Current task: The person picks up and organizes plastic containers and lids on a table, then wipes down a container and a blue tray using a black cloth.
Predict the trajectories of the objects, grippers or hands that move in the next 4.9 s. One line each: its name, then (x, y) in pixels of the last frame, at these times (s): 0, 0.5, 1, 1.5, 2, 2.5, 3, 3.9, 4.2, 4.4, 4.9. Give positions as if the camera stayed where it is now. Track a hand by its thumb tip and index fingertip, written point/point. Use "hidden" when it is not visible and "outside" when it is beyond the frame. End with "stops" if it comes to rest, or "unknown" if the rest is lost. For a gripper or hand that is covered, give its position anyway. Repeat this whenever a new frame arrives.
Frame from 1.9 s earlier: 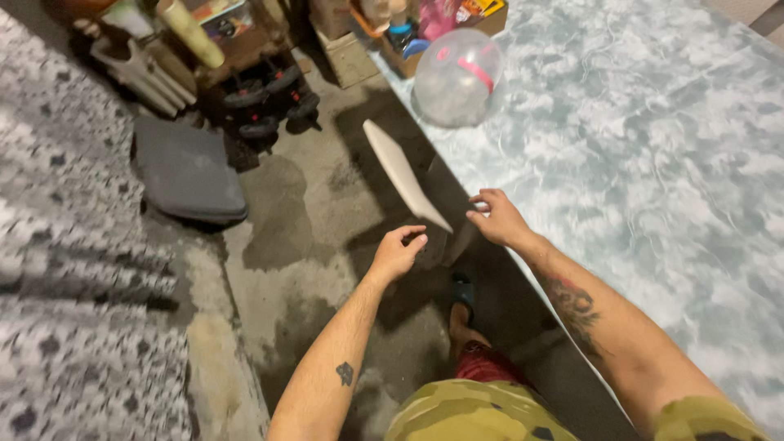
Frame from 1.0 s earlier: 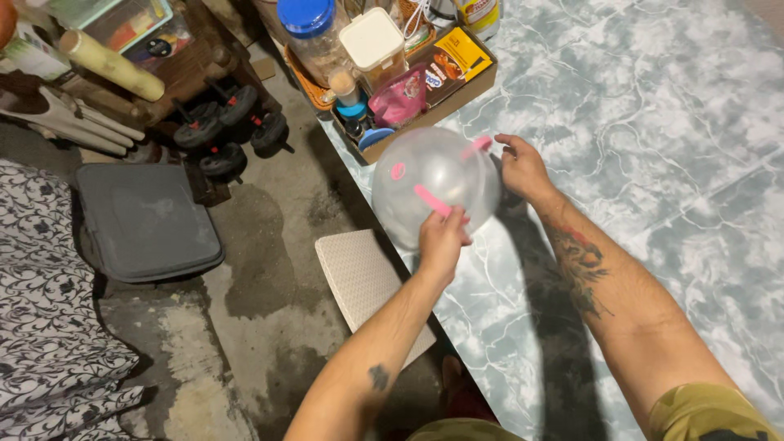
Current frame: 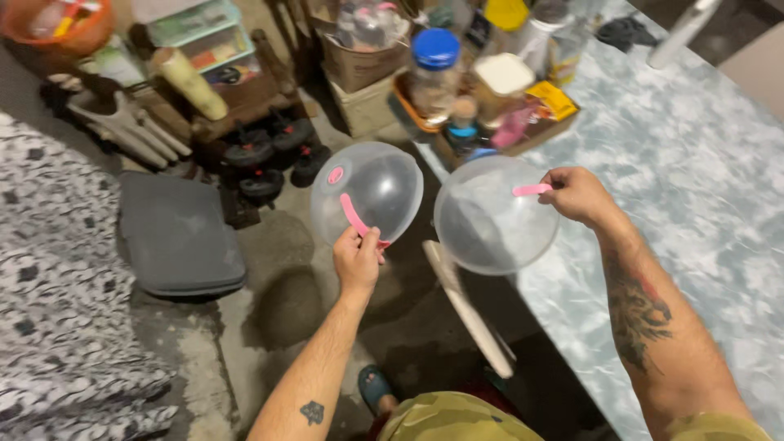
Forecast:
clear dome food cover with pink handle and pink cap: (368, 194) (223, 161) (234, 71) outside outside outside (380, 3) outside stops
clear dome food cover with pink handle: (496, 214) (349, 181) (351, 104) (354, 55) (374, 8) (384, 15) (390, 28) (384, 13) stops
left hand: (374, 228)/(377, 235) (254, 192)/(257, 198) (254, 100)/(257, 108) (315, 22)/(315, 29) outside outside/(369, 4) (373, 35)/(369, 38) (412, 6)/(416, 11) outside (439, 1)/(447, 3) outside
right hand: (543, 198)/(542, 193) (389, 176)/(394, 179) (367, 107)/(374, 111) (374, 65)/(379, 71) (373, 35)/(379, 39) (379, 48)/(388, 43) (378, 63)/(395, 55) outside outside (433, 3)/outside (444, 6)/(457, 1)

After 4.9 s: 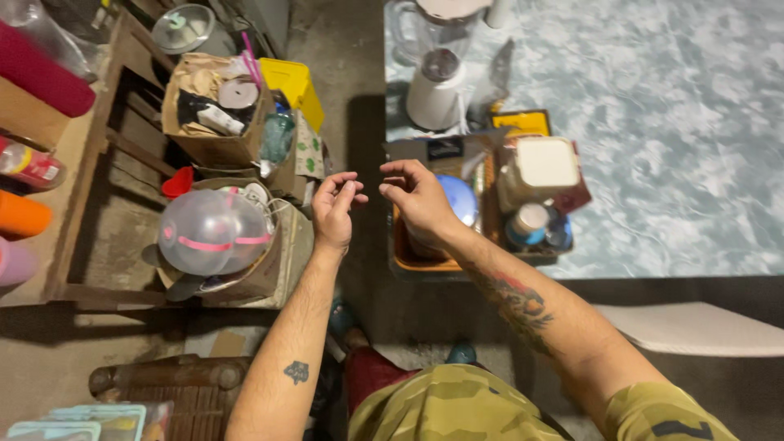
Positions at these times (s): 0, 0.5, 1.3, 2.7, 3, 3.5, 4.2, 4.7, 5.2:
white spray bottle: (499, 11) (499, 11) (499, 11) (499, 11) (499, 11) (499, 11) outside (365, 23) (333, 241)
black cloth: hidden hidden outside (423, 52) (437, 59) (442, 75) (379, 109) (373, 236) (318, 309)
left hand: (350, 184)/(354, 176) (235, 165)/(240, 160) (242, 83)/(245, 80) (397, 11)/(401, 10) (429, 19)/(436, 14) (480, 31)/(503, 2) outside (354, 33)/(384, 26) (315, 257)/(341, 264)
right hand: (383, 188)/(383, 170) (273, 149)/(276, 137) (273, 59)/(282, 53) (403, 45)/(423, 58) (411, 53)/(432, 67) (427, 83)/(436, 84) (377, 124)/(384, 127) (367, 231)/(368, 242) (309, 326)/(313, 334)

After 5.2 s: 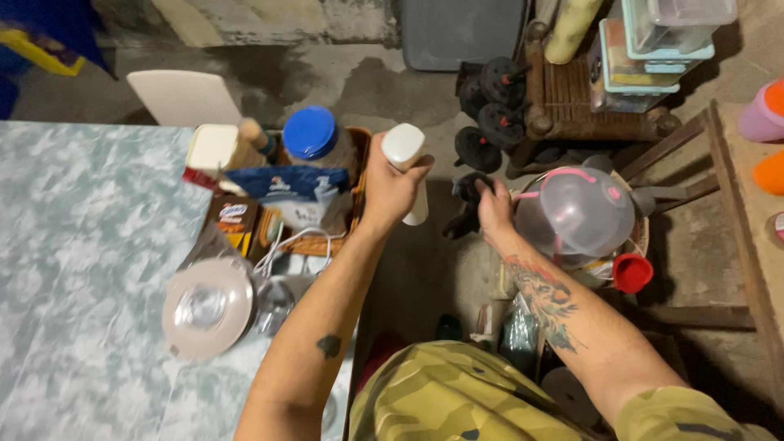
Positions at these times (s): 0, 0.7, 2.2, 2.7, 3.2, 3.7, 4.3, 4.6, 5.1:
white spray bottle: (408, 172) (531, 101) outside outside outside (100, 57) (100, 104) (97, 121) (97, 121)
black cloth: (468, 205) (528, 152) (357, 17) outside (188, 2) (132, 53) (131, 91) (132, 120) (127, 132)
left hand: (431, 161)/(405, 139) (541, 109)/(528, 92) outside outside (183, 43)/(173, 57) (156, 88)/(158, 102) (171, 83)/(179, 96) (200, 78)/(207, 89) (288, 50)/(293, 59)
right hand: (478, 183)/(477, 179) (540, 130)/(541, 120) (337, 10)/(326, 5) outside (163, 3)/outside (105, 59)/(90, 57) (114, 95)/(96, 101) (143, 116)/(115, 119) (240, 96)/(232, 106)

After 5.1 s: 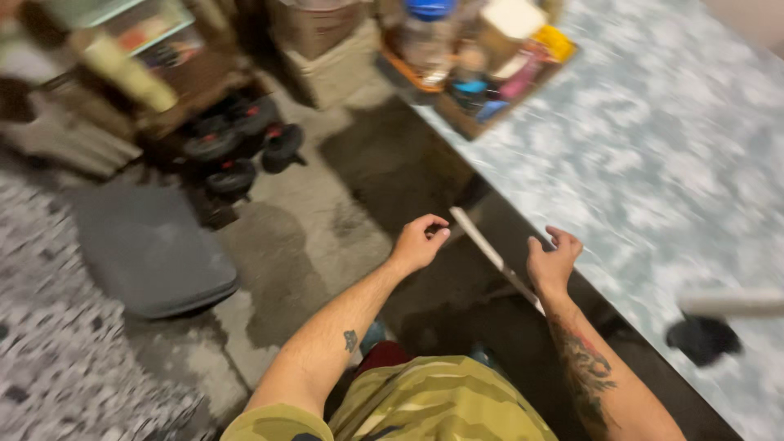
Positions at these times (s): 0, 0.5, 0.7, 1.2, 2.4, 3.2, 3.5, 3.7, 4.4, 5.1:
clear rectangular lidded container: hidden hidden hidden outside outside outside outside (397, 77) (589, 185) (640, 167)
left hand: (447, 231)/(445, 224) (266, 217)/(267, 214) (224, 208)/(225, 206) (180, 122)/(183, 124) (141, 18)/(160, 29) outside (297, 34)/(306, 32) (372, 96)/(376, 97) (555, 177)/(556, 177) (606, 186)/(599, 206)
right hand: (534, 239)/(550, 228) (348, 183)/(351, 172) (311, 159)/(315, 149) (260, 86)/(261, 80) (260, 22)/(268, 23) outside (352, 60)/(367, 57) (415, 154)/(434, 155) (595, 271)/(604, 275) (741, 269)/outside

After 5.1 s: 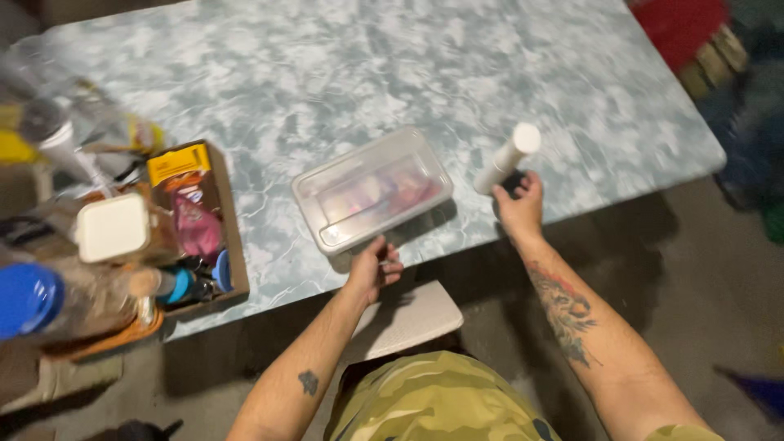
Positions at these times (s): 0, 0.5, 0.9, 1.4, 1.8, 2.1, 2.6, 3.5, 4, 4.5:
white spray bottle: (507, 158) (509, 180) (498, 226) (498, 242) (504, 240) (506, 246) (475, 254) (522, 220) (508, 171) (501, 138)
left hand: (377, 237)/(391, 246) (372, 252)/(373, 232) (379, 247)/(366, 222) (364, 231)/(347, 203) (340, 199)/(335, 183) (330, 190)/(333, 177) (316, 193)/(326, 179) (339, 193)/(345, 181) (333, 211)/(332, 199) (337, 230)/(327, 215)
right hand: (494, 189)/(526, 172) (496, 163)/(503, 134) (473, 228)/(462, 211) (470, 238)/(462, 225) (479, 228)/(477, 213) (481, 231)/(477, 218) (449, 249)/(443, 235) (493, 212)/(493, 199) (493, 158)/(507, 138) (490, 131)/(508, 117)

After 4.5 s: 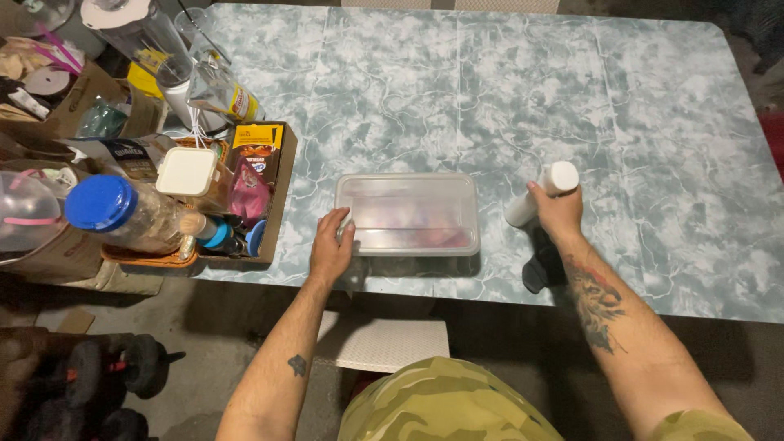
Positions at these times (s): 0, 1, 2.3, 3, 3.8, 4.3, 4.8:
black cloth: (541, 265) (442, 234) (419, 206) (377, 207) (373, 207) (386, 227) (389, 239)
left hand: (350, 225)/(347, 210) (446, 252)/(443, 224) (352, 210)/(340, 189) (355, 210)/(333, 182) (362, 210)/(336, 180) stops
right hand: (531, 184)/(557, 178) (460, 237)/(458, 229) (431, 225)/(440, 199) (388, 230)/(385, 197) (376, 244)/(371, 221) (370, 256)/(378, 214) (400, 277)/(395, 244)

